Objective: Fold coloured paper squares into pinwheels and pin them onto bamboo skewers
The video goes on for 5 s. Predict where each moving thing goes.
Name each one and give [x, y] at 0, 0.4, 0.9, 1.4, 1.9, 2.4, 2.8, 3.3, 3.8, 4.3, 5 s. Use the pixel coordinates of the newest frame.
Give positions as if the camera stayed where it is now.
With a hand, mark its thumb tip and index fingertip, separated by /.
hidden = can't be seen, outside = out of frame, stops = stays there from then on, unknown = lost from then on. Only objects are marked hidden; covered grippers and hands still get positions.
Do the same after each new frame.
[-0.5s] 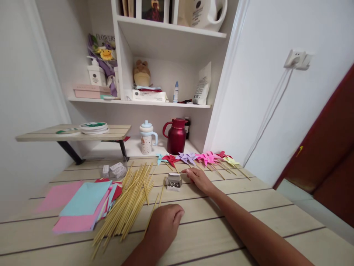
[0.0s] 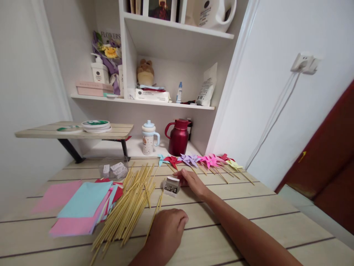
light blue paper square: [86, 199] [86, 199] [86, 199] [86, 199] [86, 199] [86, 199] [86, 199] [86, 199] [93, 196] [89, 198] [47, 181]
left hand: [184, 219]/[190, 227] [184, 219]/[189, 225] [184, 220]/[189, 227] [184, 218]/[189, 225] [182, 214]/[187, 221] [184, 214]/[186, 221] [192, 229]/[193, 227] [94, 205]/[96, 188] [96, 211]/[95, 201] [76, 207]/[82, 206] [39, 192]/[41, 189]
right hand: [182, 169]/[174, 176] [179, 168]/[180, 165] [172, 171]/[172, 168] [181, 180]/[182, 171] [180, 177]/[181, 171] [199, 179]/[195, 181] [196, 185]/[194, 184] [195, 189]/[192, 188] [195, 189]/[192, 189] [195, 190]/[192, 191] [204, 181]/[201, 176]

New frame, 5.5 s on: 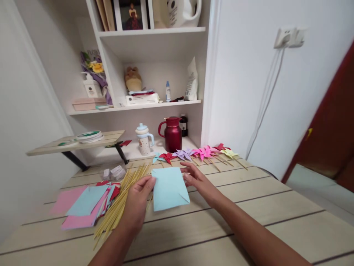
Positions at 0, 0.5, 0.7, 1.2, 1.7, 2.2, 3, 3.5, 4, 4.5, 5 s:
light blue paper square: [170, 188] [176, 194] [179, 182] [170, 190] [163, 190] [161, 189] [162, 188] [164, 186] [164, 185] [162, 186] [161, 188]
left hand: [156, 179]/[156, 179] [166, 185]/[167, 185] [153, 181]/[157, 182] [152, 182]/[170, 177] [156, 186]/[163, 176] [155, 184]/[161, 176] [150, 183]/[162, 175] [160, 189]/[163, 175] [159, 188]/[166, 176] [161, 190]/[164, 176] [164, 194]/[166, 177]
right hand: [186, 173]/[181, 165] [182, 186]/[181, 181] [186, 176]/[190, 176] [183, 186]/[181, 190] [179, 193]/[173, 193] [178, 195]/[173, 195] [179, 191]/[176, 194] [179, 189]/[176, 190] [177, 196]/[171, 201] stops

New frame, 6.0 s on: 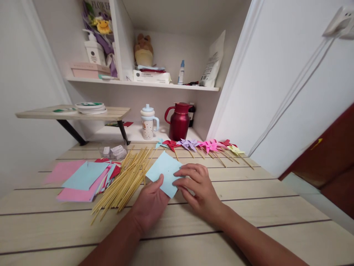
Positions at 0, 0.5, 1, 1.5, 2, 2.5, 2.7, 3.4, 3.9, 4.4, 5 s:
light blue paper square: [166, 174] [171, 174] [172, 177] [176, 174] [175, 174] [180, 175] [179, 176] [176, 177] [178, 177] [181, 181] [184, 174]
left hand: [166, 173]/[170, 160] [171, 177]/[178, 172] [169, 173]/[177, 166] [177, 187]/[179, 183] [178, 184]/[180, 166] [178, 184]/[184, 169] [181, 188]/[187, 171] [176, 180]/[179, 168] [177, 181]/[180, 171] [180, 184]/[186, 180] [183, 180]/[183, 169]
right hand: [182, 185]/[175, 186] [179, 192]/[170, 190] [178, 186]/[177, 190] [180, 182]/[182, 187] [182, 183]/[181, 175] [186, 178]/[185, 182] [185, 178]/[184, 182] [190, 172]/[188, 165] [186, 172]/[182, 166] [182, 180]/[181, 177] [188, 172]/[183, 172]

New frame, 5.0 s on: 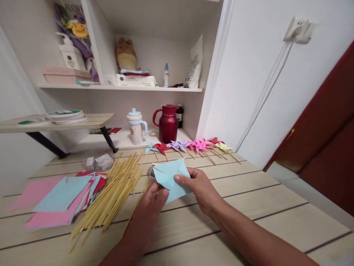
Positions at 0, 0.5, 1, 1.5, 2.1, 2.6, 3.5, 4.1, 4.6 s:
light blue paper square: [173, 180] [166, 185] [167, 188] [168, 186] [168, 184] [160, 185] [155, 188] [159, 186] [161, 188]
left hand: [171, 187]/[172, 174] [165, 185]/[167, 182] [167, 187]/[167, 186] [167, 187]/[170, 183] [170, 188]/[169, 176] [155, 181]/[159, 178] [151, 180]/[156, 177] [159, 184]/[161, 192] [162, 184]/[163, 193]
right hand: [176, 177]/[172, 176] [173, 176]/[169, 183] [169, 188]/[173, 177] [170, 184]/[174, 174] [170, 184]/[173, 172] [178, 173]/[176, 164] [168, 198]/[163, 188] [165, 198]/[168, 198] [163, 199]/[168, 199]

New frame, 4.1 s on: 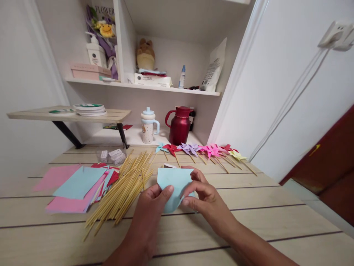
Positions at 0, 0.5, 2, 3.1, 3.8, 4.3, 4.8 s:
light blue paper square: [175, 187] [177, 190] [174, 189] [176, 188] [176, 188] [177, 188] [186, 194]
left hand: [176, 185]/[177, 193] [178, 186]/[179, 194] [172, 184]/[177, 186] [181, 188]/[177, 198] [181, 188]/[182, 189] [180, 190]/[179, 194] [186, 197]/[186, 201]
right hand: [182, 200]/[184, 201] [179, 200]/[183, 202] [179, 206]/[175, 200] [186, 192]/[187, 197] [186, 195]/[187, 199] [190, 191]/[194, 168] [186, 199]/[185, 196]

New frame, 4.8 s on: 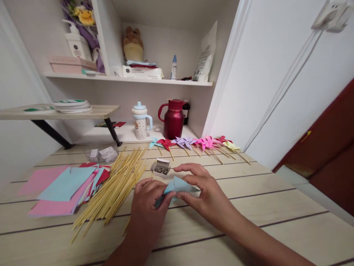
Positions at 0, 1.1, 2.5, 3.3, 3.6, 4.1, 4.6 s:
light blue paper square: [176, 188] [180, 177] [171, 184] [175, 190] stops
right hand: [176, 193]/[175, 190] [183, 178]/[179, 177] [176, 185]/[170, 184] [178, 182]/[176, 178] stops

